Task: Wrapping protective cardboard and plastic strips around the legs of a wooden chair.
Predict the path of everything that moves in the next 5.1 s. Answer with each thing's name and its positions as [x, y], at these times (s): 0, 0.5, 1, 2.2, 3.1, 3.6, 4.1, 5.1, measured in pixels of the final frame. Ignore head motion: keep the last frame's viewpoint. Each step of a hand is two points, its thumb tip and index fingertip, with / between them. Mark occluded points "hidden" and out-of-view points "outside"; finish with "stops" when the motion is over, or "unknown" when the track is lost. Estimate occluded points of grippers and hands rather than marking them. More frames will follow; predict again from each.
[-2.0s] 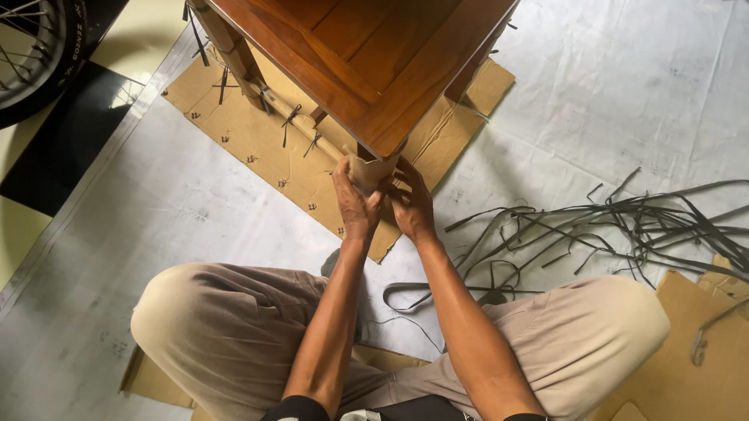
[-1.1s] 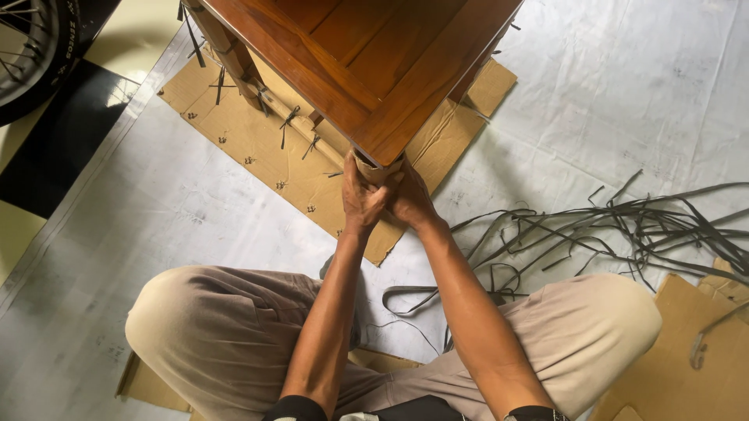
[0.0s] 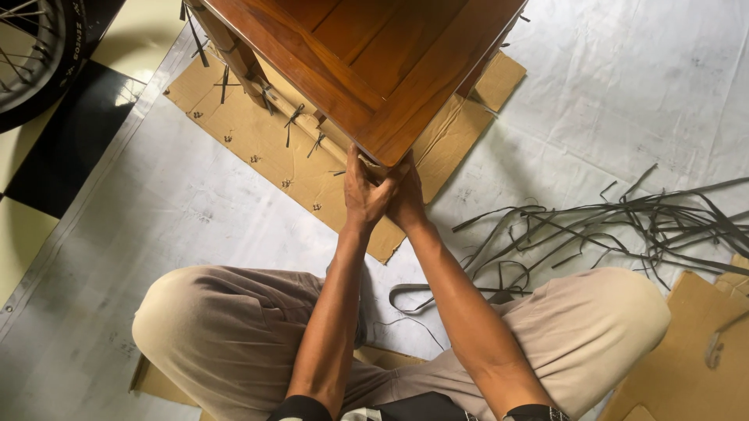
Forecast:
brown cardboard sleeve: [377, 172] [373, 170] [378, 189] stops
black plastic strip: hidden hidden hidden [504, 316] [508, 308] [458, 306] [469, 270] [384, 238]
left hand: [404, 175]/[369, 134] [408, 171]/[384, 152] [402, 225]/[363, 214] [484, 318]/[484, 309] [488, 302]/[488, 292] [476, 266]/[476, 268] [466, 267]/[464, 265] [365, 229]/[368, 219]
right hand: [383, 165]/[395, 135] [376, 186]/[386, 167] [407, 240]/[424, 215] [534, 301]/[541, 295] [564, 294]/[573, 284] [457, 315]/[454, 320] [487, 257]/[475, 250] [394, 243]/[394, 245]

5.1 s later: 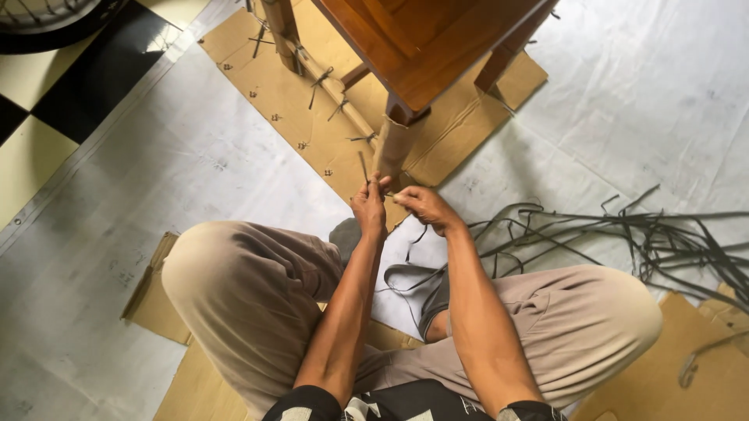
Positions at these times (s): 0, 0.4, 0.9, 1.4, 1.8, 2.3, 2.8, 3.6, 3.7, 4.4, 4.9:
brown cardboard sleeve: [393, 146] [399, 142] [407, 139] [396, 145] [389, 150] [401, 133] [409, 137] stops
black plastic strip: [390, 193] [434, 136] [426, 128] [405, 139] [374, 124] [379, 142] [402, 144] [411, 157] [411, 157] [403, 156] [407, 160]
left hand: [373, 179]/[377, 172] [427, 143]/[367, 113] [439, 130]/[404, 95] [409, 153]/[391, 97] [375, 130]/[380, 123] [385, 139]/[381, 146] [398, 145]/[398, 148] [412, 161]/[408, 166] [415, 162]/[410, 166] [406, 177]/[411, 174] [408, 169]/[405, 155]
right hand: [399, 198]/[398, 201] [452, 137]/[458, 144] [432, 119]/[420, 114] [380, 153]/[398, 141] [377, 149]/[397, 130] [379, 129]/[408, 117] [417, 139]/[417, 134] [412, 182]/[412, 177] [416, 188]/[413, 189] [402, 159]/[408, 163] [414, 170]/[421, 174]

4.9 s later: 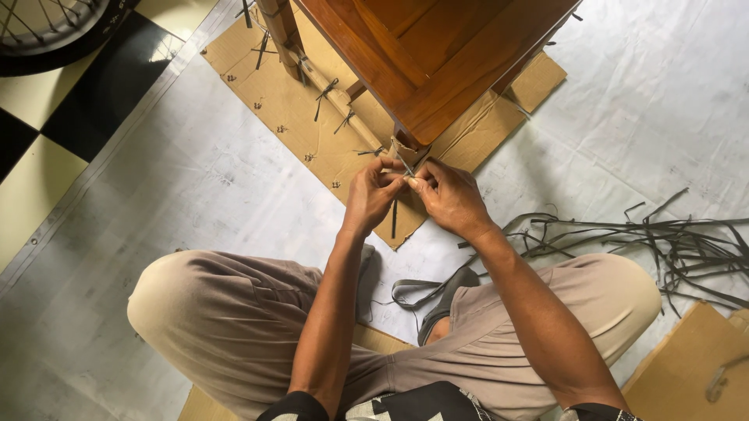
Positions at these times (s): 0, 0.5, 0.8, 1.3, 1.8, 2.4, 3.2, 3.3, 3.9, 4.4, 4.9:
black plastic strip: [407, 172] [412, 178] [415, 178] [407, 170] [397, 166] [396, 151] [399, 154] [401, 153] [412, 151] stops
left hand: [408, 181]/[405, 166] [412, 176]/[414, 176] [412, 180]/[413, 181] [404, 189]/[405, 186] [383, 155]/[392, 165] [389, 160]/[398, 163] [392, 158]/[387, 162] [388, 156]/[382, 160] [402, 167]/[400, 177] [370, 143]/[381, 152] [365, 148]/[374, 155]
right hand: [414, 182]/[421, 186] [426, 200]/[434, 203] [427, 205]/[433, 207] [421, 174]/[415, 172] [405, 175]/[406, 173] [410, 162]/[416, 164] [416, 160]/[421, 158] [424, 158]/[425, 152] [432, 149]/[428, 147] [431, 150]/[430, 149] [432, 156]/[428, 157]

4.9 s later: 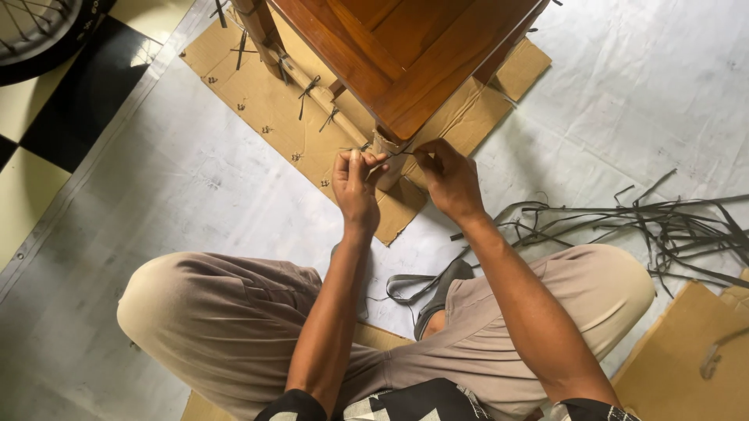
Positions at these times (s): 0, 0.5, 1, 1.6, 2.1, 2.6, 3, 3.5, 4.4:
left hand: [352, 150]/[362, 156] [399, 178]/[402, 189] [403, 180]/[398, 186] [393, 172]/[394, 173] [368, 155]/[390, 162] [397, 163]/[399, 163] [396, 166]/[397, 163] [401, 173]/[397, 160] [390, 161]/[390, 156]
right hand: [419, 155]/[415, 157] [405, 170]/[409, 169] [393, 165]/[399, 165] [401, 166]/[393, 161] [406, 166]/[400, 161] [406, 162]/[405, 161] [409, 170]/[403, 164] [410, 170]/[402, 166] [415, 162]/[418, 162]

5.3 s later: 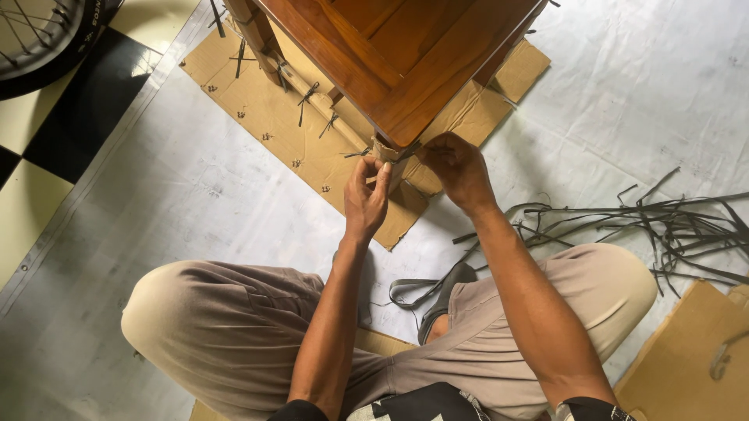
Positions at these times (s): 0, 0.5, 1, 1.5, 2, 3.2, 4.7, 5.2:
black plastic strip: hidden hidden hidden hidden [553, 305] [553, 305] [517, 253] [462, 210]
left hand: [389, 164]/[385, 169] [394, 169]/[392, 172] [396, 176]/[391, 175] [430, 222]/[425, 223] [459, 265]/[458, 258] [484, 264]/[482, 255] [521, 255]/[513, 242] [442, 200]/[447, 203]
right hand: [419, 156]/[423, 154] [422, 141]/[421, 148] [445, 123]/[439, 123] [497, 151]/[491, 155] [504, 268]/[503, 267] [496, 302]/[504, 288] [517, 253]/[516, 254] [468, 231]/[475, 222]

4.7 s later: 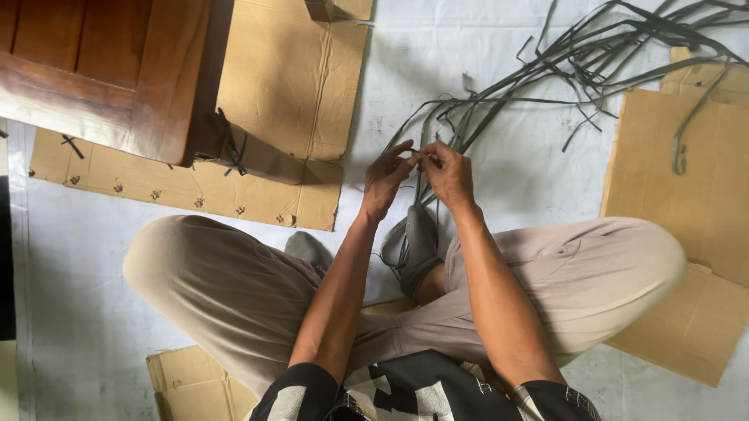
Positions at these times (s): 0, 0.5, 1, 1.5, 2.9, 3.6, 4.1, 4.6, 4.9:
black plastic strip: [419, 153] [344, 144] [239, 207] [203, 131] [222, 196] [215, 208] [221, 205] [213, 211] [205, 219]
left hand: [417, 157]/[411, 144] [314, 149]/[326, 147] [222, 209]/[235, 201] [120, 188]/[122, 174] [211, 205]/[209, 204] [225, 206]/[228, 201] [243, 209]/[241, 204] [230, 224]/[229, 211] [212, 229]/[222, 226]
right hand: [417, 156]/[417, 157] [361, 162]/[365, 148] [245, 206]/[257, 202] [248, 124]/[259, 133] [221, 199]/[230, 204] [228, 219]/[225, 227] [213, 213]/[225, 203] [208, 221]/[211, 216] [212, 222]/[205, 221]

